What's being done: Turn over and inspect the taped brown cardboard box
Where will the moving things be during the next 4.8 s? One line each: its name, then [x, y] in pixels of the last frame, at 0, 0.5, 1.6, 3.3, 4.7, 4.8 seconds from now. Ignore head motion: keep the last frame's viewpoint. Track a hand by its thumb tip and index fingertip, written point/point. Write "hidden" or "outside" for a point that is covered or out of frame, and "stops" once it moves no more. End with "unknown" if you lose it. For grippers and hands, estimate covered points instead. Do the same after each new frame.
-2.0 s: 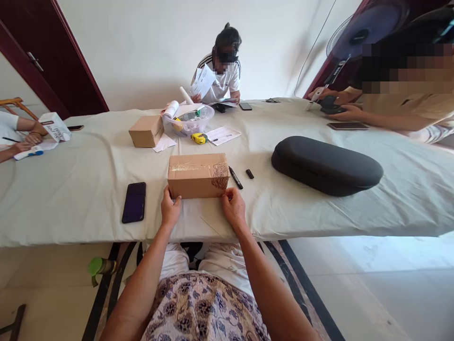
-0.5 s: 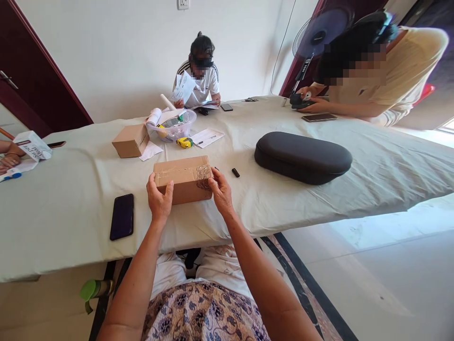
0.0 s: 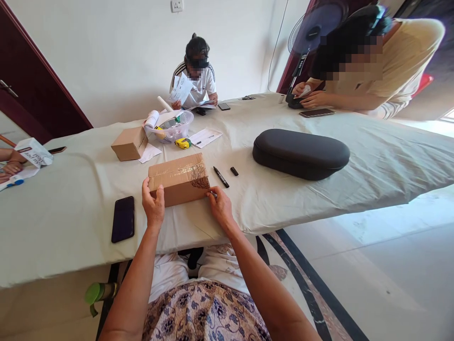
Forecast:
taped brown cardboard box with scribbles: [179, 180] [191, 176] [182, 177] [189, 179] [188, 184] [189, 184]
right hand: [208, 194]/[207, 192] [213, 174]/[212, 171] [202, 181]/[201, 171] [218, 191]/[220, 191] [209, 184]/[210, 176] [208, 187]/[209, 180]

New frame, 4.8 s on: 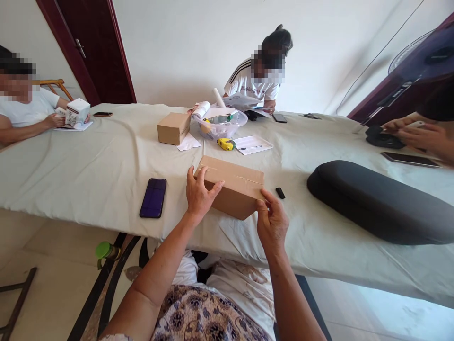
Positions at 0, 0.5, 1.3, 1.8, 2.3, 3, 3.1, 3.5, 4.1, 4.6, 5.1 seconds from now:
left hand: [221, 181]/[207, 168] [231, 188]/[234, 180] [227, 190]/[231, 183] [203, 190]/[207, 184] [226, 197]/[212, 179] [223, 198]/[215, 182] [221, 197]/[214, 182] [214, 195]/[211, 184] [222, 189]/[213, 173] stops
right hand: [259, 200]/[259, 191] [238, 204]/[234, 196] [254, 199]/[251, 191] [251, 203]/[249, 193] [245, 202]/[243, 193] [243, 211]/[244, 198] [241, 213]/[243, 199] [256, 206]/[256, 197] [248, 197]/[244, 192] [244, 208]/[244, 196] [241, 211]/[240, 200]

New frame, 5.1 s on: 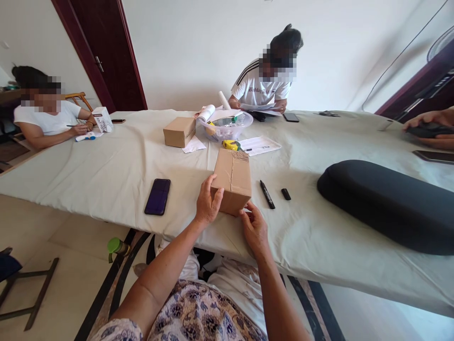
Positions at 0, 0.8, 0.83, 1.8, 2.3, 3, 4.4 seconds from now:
taped brown cardboard box with scribbles: [232, 181] [233, 181] [233, 181] [233, 179] [229, 184] [226, 184] [238, 190]
left hand: [220, 188]/[215, 175] [220, 188]/[215, 175] [219, 188]/[215, 175] [217, 180]/[216, 174] [215, 193]/[207, 183] [205, 194]/[197, 182] [208, 193]/[209, 181]
right hand: [241, 210]/[242, 200] [241, 210]/[242, 200] [241, 210]/[242, 200] [243, 202]/[249, 195] [240, 201]/[244, 194] [227, 208]/[226, 198] [271, 203]/[268, 202]

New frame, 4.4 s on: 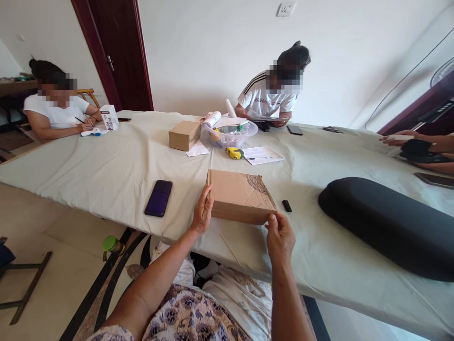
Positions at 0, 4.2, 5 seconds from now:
left hand: [211, 197]/[212, 185] [198, 207]/[202, 207] [208, 185]/[207, 187]
right hand: [273, 212]/[269, 211] [293, 220]/[300, 204] [267, 209]/[262, 205]

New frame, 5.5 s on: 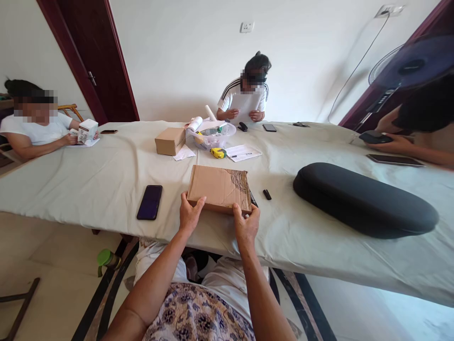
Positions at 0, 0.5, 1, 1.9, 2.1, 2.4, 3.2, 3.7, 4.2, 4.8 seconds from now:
taped brown cardboard box with scribbles: [219, 189] [218, 183] [218, 186] [218, 187] [217, 186] [218, 185] [220, 190] [222, 200] [217, 189] [218, 188]
left hand: [203, 197]/[193, 193] [204, 199]/[191, 188] [201, 206]/[191, 193] [184, 187]/[181, 184] [203, 183]/[186, 176] [210, 188]/[190, 179] [207, 200]/[188, 189] [191, 207]/[186, 194] [195, 200]/[187, 185] [199, 194]/[189, 187]
right hand: [236, 203]/[246, 203] [228, 201]/[238, 197] [226, 209]/[236, 201] [246, 201]/[258, 194] [229, 188]/[250, 180] [218, 186]/[242, 177] [238, 204]/[248, 195] [248, 211]/[257, 200] [240, 201]/[246, 192] [238, 202]/[244, 193]

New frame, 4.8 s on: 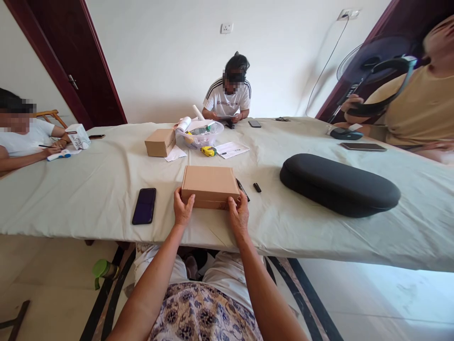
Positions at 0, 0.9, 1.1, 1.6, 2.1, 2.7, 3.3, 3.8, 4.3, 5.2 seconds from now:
left hand: [192, 194]/[182, 188] [192, 195]/[179, 184] [185, 191]/[178, 184] [187, 194]/[179, 185] [188, 195]/[179, 185] [189, 198]/[182, 188] [186, 204]/[181, 189] [193, 200]/[184, 188] [196, 187]/[181, 179] [202, 189]/[184, 176]
right hand: [230, 198]/[235, 189] [227, 195]/[236, 188] [231, 196]/[231, 190] [225, 207]/[225, 199] [225, 207]/[226, 200] [226, 208]/[227, 202] [225, 208]/[227, 204] [235, 203]/[244, 196] [226, 189]/[236, 186] [228, 188]/[248, 178]

